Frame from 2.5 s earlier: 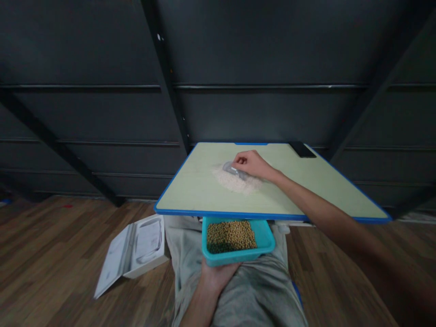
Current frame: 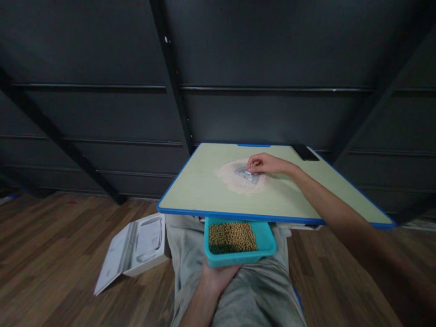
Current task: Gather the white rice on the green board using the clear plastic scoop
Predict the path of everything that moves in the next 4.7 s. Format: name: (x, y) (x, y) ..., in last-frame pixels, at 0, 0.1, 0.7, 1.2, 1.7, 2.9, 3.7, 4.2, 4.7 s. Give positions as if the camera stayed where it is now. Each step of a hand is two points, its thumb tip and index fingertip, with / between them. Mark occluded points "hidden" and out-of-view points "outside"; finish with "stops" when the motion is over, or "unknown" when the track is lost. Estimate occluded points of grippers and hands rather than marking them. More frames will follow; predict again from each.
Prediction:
clear plastic scoop: (247, 174) (250, 172) (273, 158) (280, 156) (262, 161) (248, 158) (251, 162) stops
right hand: (249, 172)/(249, 171) (253, 170)/(253, 168) (275, 152)/(271, 149) (280, 150)/(278, 147) (265, 160)/(262, 161) (250, 158)/(246, 159) (253, 158)/(252, 160) (254, 158)/(252, 159) (250, 162)/(248, 157)

